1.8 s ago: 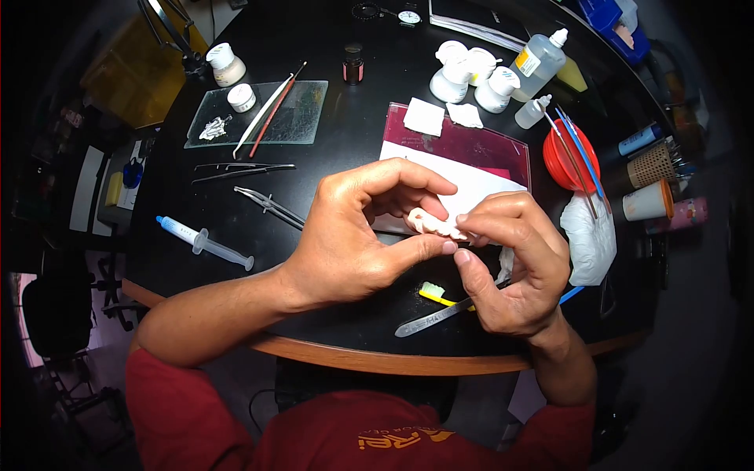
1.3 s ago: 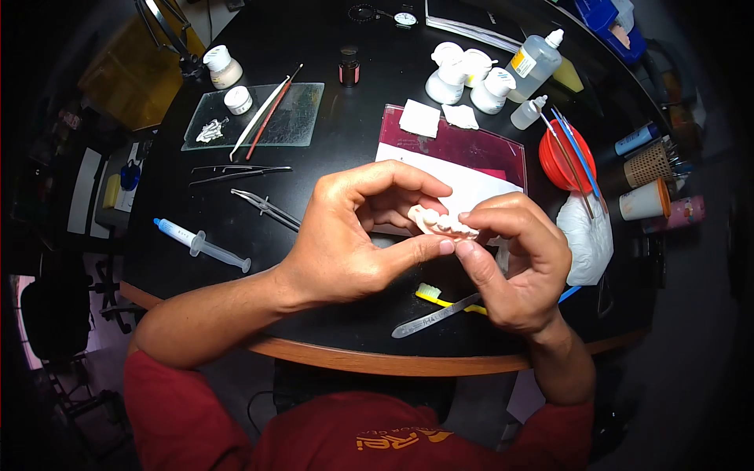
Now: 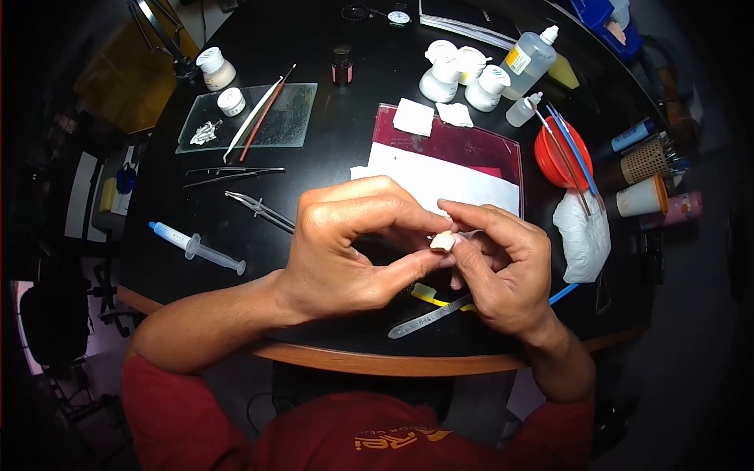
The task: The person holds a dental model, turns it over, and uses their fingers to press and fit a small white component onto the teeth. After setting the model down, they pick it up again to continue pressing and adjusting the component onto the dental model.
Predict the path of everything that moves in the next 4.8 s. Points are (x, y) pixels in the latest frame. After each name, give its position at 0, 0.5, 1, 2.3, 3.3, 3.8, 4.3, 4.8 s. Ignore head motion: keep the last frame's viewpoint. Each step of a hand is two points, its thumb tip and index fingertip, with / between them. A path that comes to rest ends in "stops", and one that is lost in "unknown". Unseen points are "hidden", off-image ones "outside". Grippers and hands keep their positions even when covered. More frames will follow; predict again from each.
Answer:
pale pink plaster dental model with white crown: (443, 241) (451, 226) (461, 227) (447, 213) (444, 225) (446, 226) (454, 230) (453, 225)
left hand: (435, 257)/(444, 225) (428, 240)/(435, 206) (450, 256)/(455, 232) (416, 193)/(446, 198) (434, 253)/(445, 202) (433, 262)/(440, 216) (444, 269)/(445, 205) (443, 254)/(444, 185)
right hand: (456, 242)/(444, 207) (461, 246)/(475, 217) (470, 242)/(472, 185) (459, 235)/(470, 195) (481, 220)/(461, 221) (471, 228)/(460, 191) (469, 233)/(467, 205) (452, 247)/(459, 204)

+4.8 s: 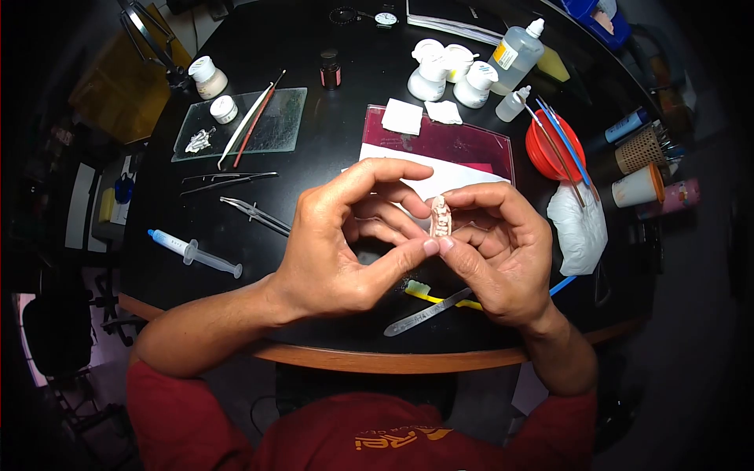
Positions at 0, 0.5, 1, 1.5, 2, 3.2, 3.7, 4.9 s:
pale pink plaster dental model with white crown: (441, 220) (439, 224) (439, 216) (432, 218) (436, 224) (440, 220) (430, 220) (426, 229)
left hand: (432, 249)/(430, 182) (423, 237)/(428, 202) (418, 228)/(426, 195) (420, 231)/(423, 203) (420, 230)/(413, 213) (421, 231)/(436, 216) (416, 218)/(433, 203) (428, 248)/(442, 211)

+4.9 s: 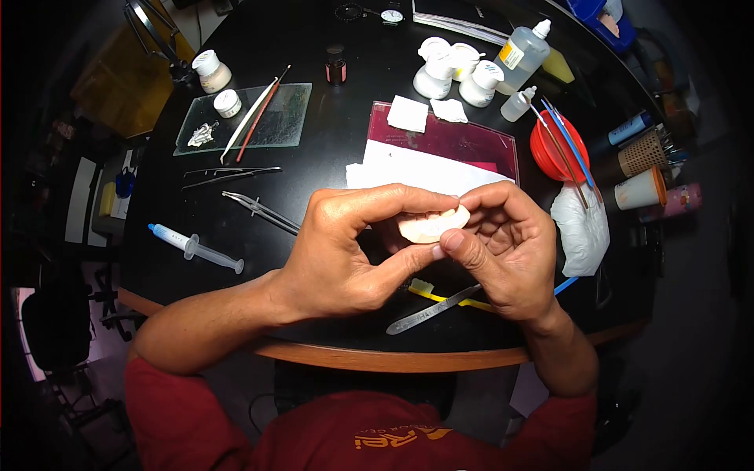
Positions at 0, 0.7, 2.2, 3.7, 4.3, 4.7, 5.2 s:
left hand: (434, 246)/(448, 209) (427, 256)/(442, 210) (418, 229)/(423, 219) (418, 231)/(425, 224) (418, 233)/(426, 224) (419, 230)/(422, 222) (421, 237)/(428, 227)

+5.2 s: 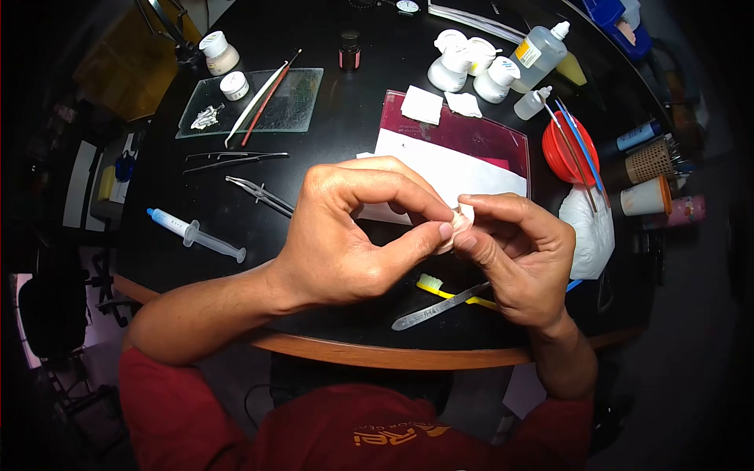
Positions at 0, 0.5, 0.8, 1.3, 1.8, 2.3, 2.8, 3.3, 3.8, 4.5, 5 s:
pale pink plaster dental model with white crown: (457, 227) (449, 232) (449, 231) (449, 231) (454, 229) (453, 230) (458, 224) (457, 225) (456, 227) (449, 238) (449, 241)
left hand: (437, 232)/(444, 222) (420, 224)/(444, 213) (419, 222)/(443, 213) (423, 224)/(443, 214) (435, 229)/(439, 218) (434, 228)/(438, 219) (435, 236)/(440, 226) (436, 238)/(442, 219) (435, 229)/(445, 215) stops

